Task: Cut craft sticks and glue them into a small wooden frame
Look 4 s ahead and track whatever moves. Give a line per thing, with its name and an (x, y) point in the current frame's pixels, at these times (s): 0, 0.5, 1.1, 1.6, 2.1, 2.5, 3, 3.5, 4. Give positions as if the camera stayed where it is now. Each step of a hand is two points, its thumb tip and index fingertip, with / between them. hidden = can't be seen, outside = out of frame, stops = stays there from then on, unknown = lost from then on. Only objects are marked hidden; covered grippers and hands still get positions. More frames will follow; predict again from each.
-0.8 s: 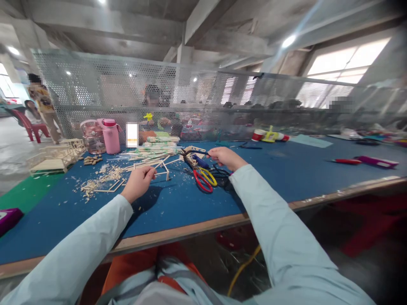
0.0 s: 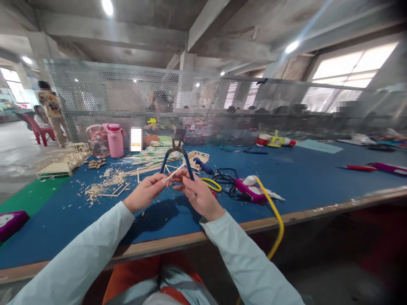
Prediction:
blue-handled cutting pliers: (177, 151) (193, 161) (175, 182) (174, 186) (193, 192) hidden hidden hidden hidden
thin wooden craft stick: (172, 175) (163, 165) (165, 174) (164, 179) (156, 169) (165, 176) (154, 194) (152, 186) (153, 185)
left hand: (168, 179)/(166, 188) (165, 171)/(164, 181) (165, 176)/(167, 184) (167, 178)/(167, 191) (156, 172)/(160, 168) (162, 185)/(170, 173) (130, 171)/(132, 165) (142, 190)/(138, 167) (139, 186)/(137, 167)
right hand: (183, 180)/(178, 178) (190, 189)/(179, 161) (185, 197)/(171, 175) (182, 195)/(177, 175) (190, 202)/(199, 197) (173, 189)/(167, 181) (167, 194)/(164, 195) (165, 186)/(165, 188) (176, 182)/(171, 176)

